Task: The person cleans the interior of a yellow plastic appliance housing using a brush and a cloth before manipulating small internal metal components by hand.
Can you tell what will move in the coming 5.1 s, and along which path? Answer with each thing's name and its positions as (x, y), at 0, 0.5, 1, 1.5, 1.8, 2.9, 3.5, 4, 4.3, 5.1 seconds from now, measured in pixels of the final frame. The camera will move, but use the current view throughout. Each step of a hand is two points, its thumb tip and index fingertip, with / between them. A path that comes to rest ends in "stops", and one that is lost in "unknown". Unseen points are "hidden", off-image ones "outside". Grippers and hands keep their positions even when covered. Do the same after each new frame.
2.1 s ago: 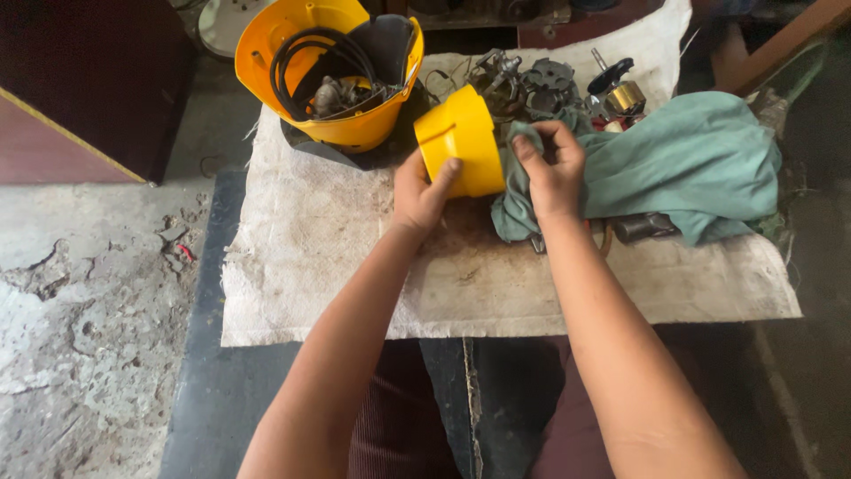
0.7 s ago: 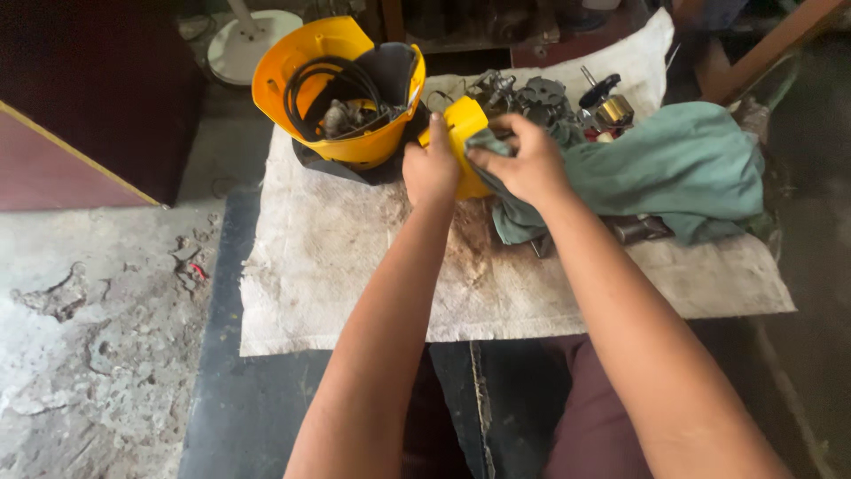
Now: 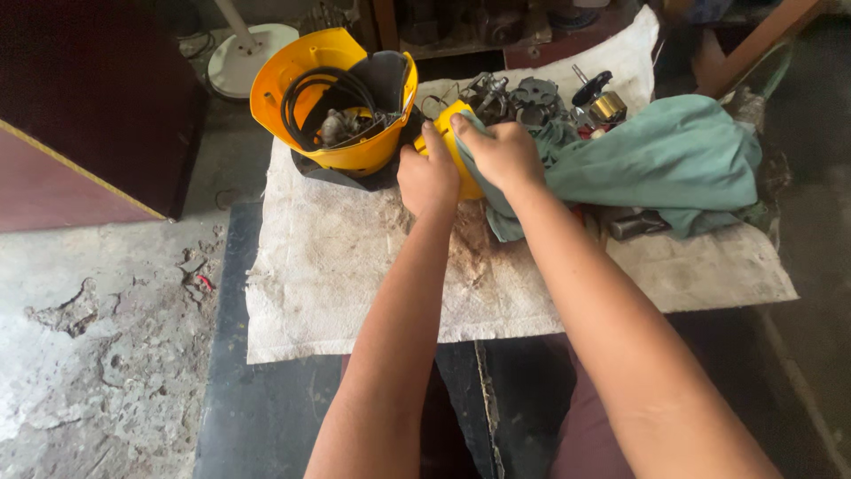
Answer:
small yellow plastic housing: (452, 149) (458, 150) (456, 150) (458, 156) (461, 159) (460, 176) (458, 166) (455, 186) (445, 185) (454, 182)
left hand: (430, 121)/(423, 149) (430, 123)/(423, 149) (430, 124)/(424, 150) (435, 134)/(422, 150) (435, 137)/(428, 156) (430, 152)/(432, 167) (453, 150)/(439, 154) (480, 148)/(452, 141) (489, 160)/(468, 135) (475, 137)/(456, 123)
right hand: (457, 125)/(475, 153) (479, 189)/(484, 175) (467, 146)/(477, 159) (471, 153)/(482, 142) (452, 113)/(463, 103) (438, 136)/(448, 127) (472, 114)/(480, 108) (489, 150)/(491, 147) (490, 148)/(492, 145) (487, 160)/(487, 143)

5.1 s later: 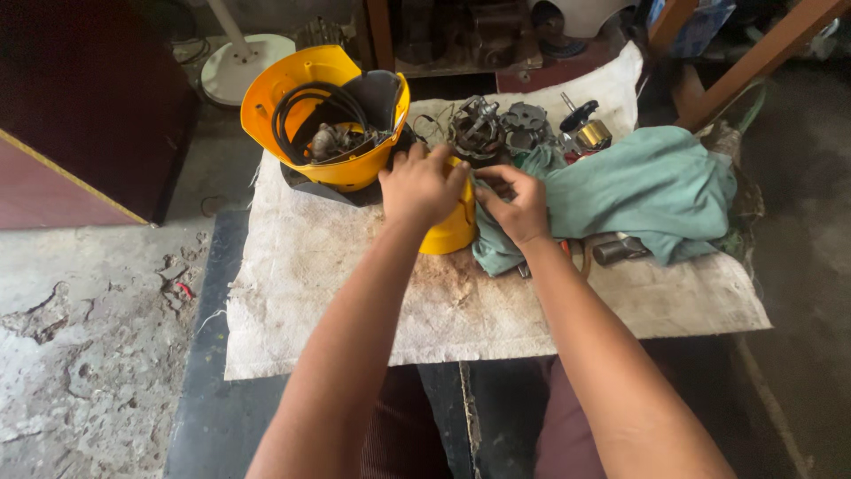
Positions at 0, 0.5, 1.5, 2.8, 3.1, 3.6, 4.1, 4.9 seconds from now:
right hand: (478, 188)/(477, 172) (485, 188)/(481, 180) (483, 189)/(484, 181) (485, 200)/(485, 196) (483, 205)/(483, 200) (480, 217)/(481, 204) (479, 195)/(481, 186) (481, 226)/(485, 212)

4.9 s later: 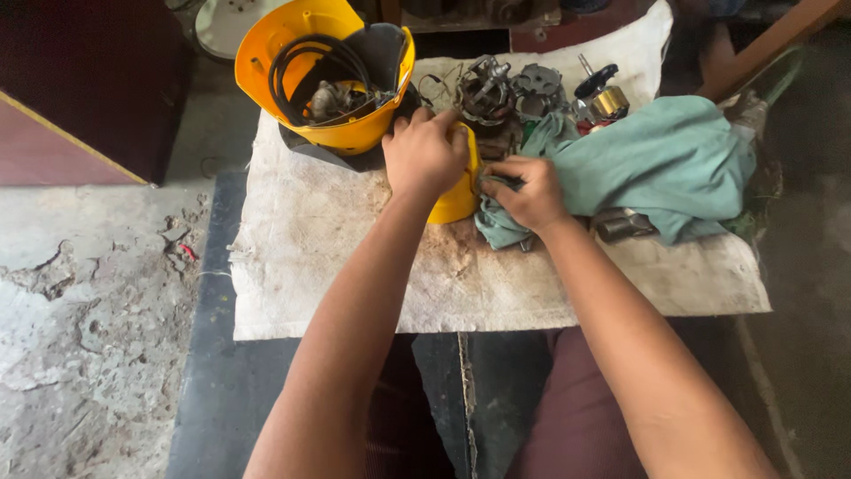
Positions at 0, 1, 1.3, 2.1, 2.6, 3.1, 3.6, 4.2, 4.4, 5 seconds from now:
green cloth: (629, 164) (635, 164) (634, 162) (641, 155) stops
left hand: (462, 134)/(456, 120) (461, 132)/(456, 118) (460, 121)/(456, 118) (484, 164)/(427, 102) (473, 195)/(461, 121) (482, 138)/(462, 118) stops
right hand: (485, 187)/(490, 172) (486, 172)/(489, 158) (488, 165)/(492, 154) (584, 135)/(584, 126) (571, 142)/(557, 130) (490, 174)/(492, 161) (493, 154)/(499, 142) (496, 161)/(501, 135) (489, 167)/(495, 140) (496, 155)/(507, 141)

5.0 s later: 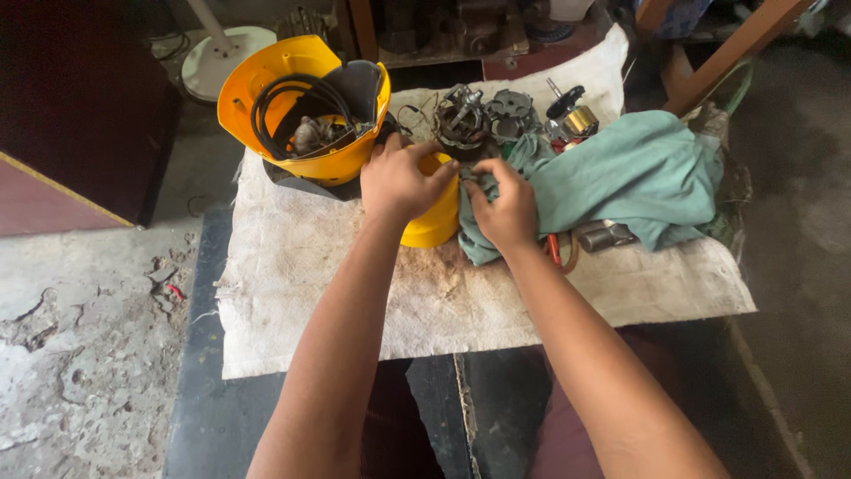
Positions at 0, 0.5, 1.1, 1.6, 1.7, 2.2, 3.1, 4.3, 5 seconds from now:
left hand: (457, 166)/(436, 149) (455, 167)/(435, 149) (458, 163)/(438, 151) (445, 153)/(436, 150) (445, 153)/(436, 149) (447, 155)/(439, 150) (437, 163)/(434, 155) (477, 195)/(415, 149) (461, 202)/(430, 145)
right hand: (469, 183)/(478, 169) (464, 180)/(471, 179) (464, 189)/(474, 193) (465, 186)/(476, 191) (464, 184)/(475, 190) (465, 182)/(478, 186) (465, 185)/(475, 189) (506, 156)/(504, 159) (466, 173)/(467, 165)

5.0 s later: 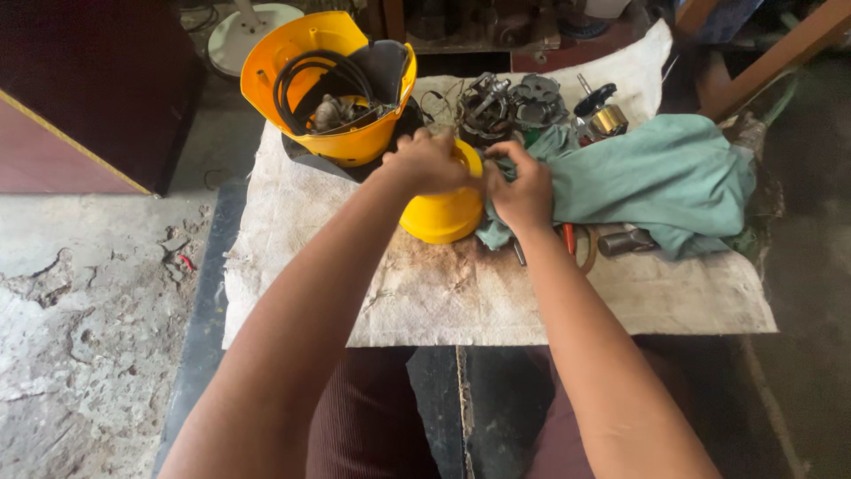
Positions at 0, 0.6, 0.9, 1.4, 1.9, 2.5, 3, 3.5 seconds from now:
left hand: (482, 192)/(456, 131) (460, 227)/(468, 136) (462, 223)/(472, 136) stops
right hand: (490, 163)/(491, 155) (489, 180)/(494, 174) (491, 169)/(497, 160) (489, 188)/(495, 180) (491, 180)/(494, 169) (486, 208)/(489, 196) (493, 166)/(499, 158) (492, 192)/(495, 184)

